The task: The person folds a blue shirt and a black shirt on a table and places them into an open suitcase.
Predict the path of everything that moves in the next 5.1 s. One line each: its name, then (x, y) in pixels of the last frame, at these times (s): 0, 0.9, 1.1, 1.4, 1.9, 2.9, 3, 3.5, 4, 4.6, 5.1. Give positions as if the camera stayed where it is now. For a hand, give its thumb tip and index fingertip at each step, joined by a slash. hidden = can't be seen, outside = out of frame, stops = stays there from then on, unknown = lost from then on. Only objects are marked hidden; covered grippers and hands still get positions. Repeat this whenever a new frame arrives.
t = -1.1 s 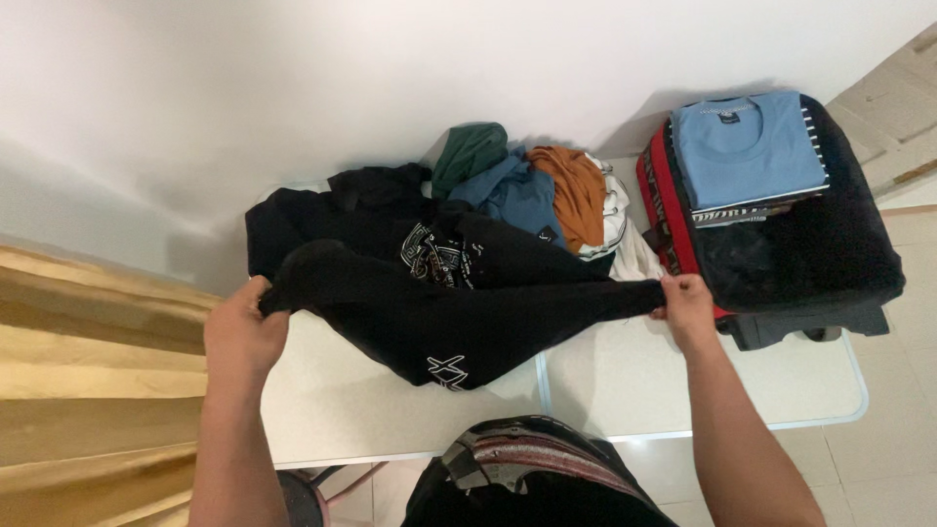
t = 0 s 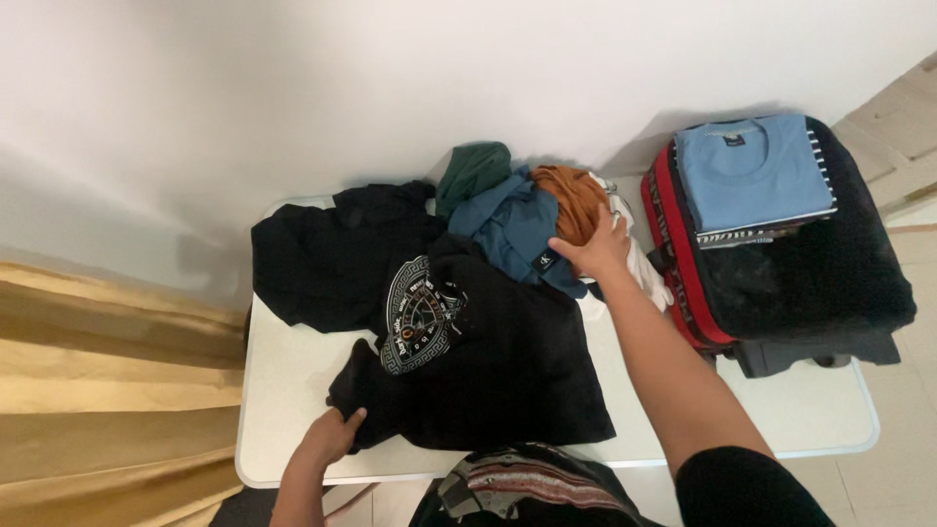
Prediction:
black printed T-shirt: (476, 359) (467, 366) (457, 362) (455, 359) (468, 361) (465, 377) (465, 378) (454, 363) (427, 309) (449, 285) (449, 284)
bundle of blue, orange and striped clothes: (539, 222) (379, 74) (303, 111) (289, 186) (311, 175) stops
white printed T-shirt: (644, 271) (644, 271) (644, 271) (644, 271) (547, 262) (232, 171) (260, 193) (306, 197) stops
left hand: (364, 409)/(343, 429) (364, 435)/(357, 438) (365, 436)/(357, 439) (367, 438)/(359, 441) (367, 429)/(358, 429) (367, 438)/(360, 439) (368, 439)/(362, 437) (355, 417)/(349, 434) (248, 269)/(256, 258) (262, 263)/(251, 235) (190, 233)/(180, 201)
right hand: (554, 245)/(607, 209) (490, 87)/(489, 72) (378, 132)/(403, 127) (408, 198)/(421, 170) (553, 240)/(585, 229) (319, 89)/(314, 79) (358, 127)/(356, 113) (540, 367)/(557, 350) (680, 242)/(683, 239) (763, 186)/(762, 179) (740, 226)/(743, 217)

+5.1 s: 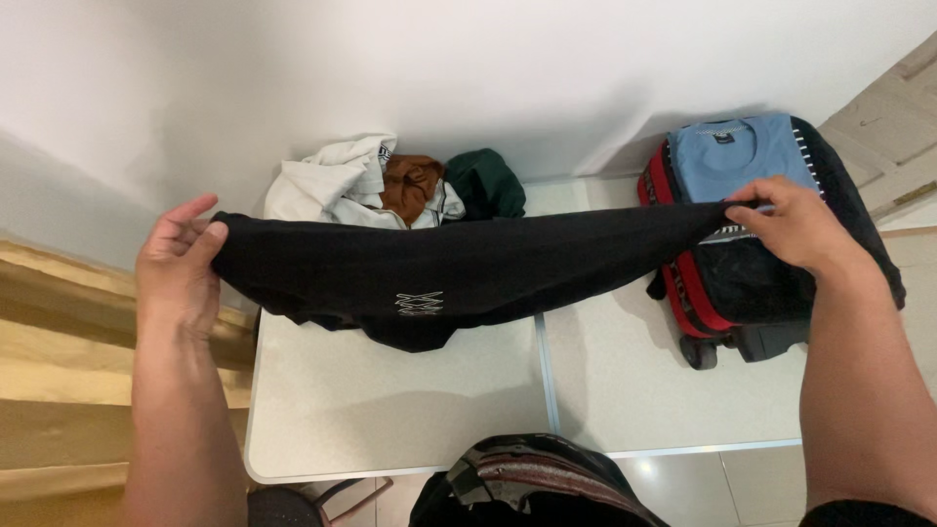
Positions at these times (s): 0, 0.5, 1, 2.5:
black printed T-shirt: (461, 271) (518, 237) (515, 236) (555, 339)
bundle of blue, orange and striped clothes: (414, 187) (414, 187) hidden (434, 206)
white printed T-shirt: (334, 187) (334, 187) hidden (520, 172)
plain dark garment: (313, 269) (313, 269) (313, 269) (392, 255)
dark green garment: (485, 183) (485, 183) hidden (595, 204)
left hand: (219, 221)/(210, 192) (205, 196)/(192, 168) (159, 165)/(129, 130) (504, 215)/(494, 197)
right hand: (734, 214)/(737, 206) (883, 130)/(899, 118) outside (499, 310)/(507, 303)

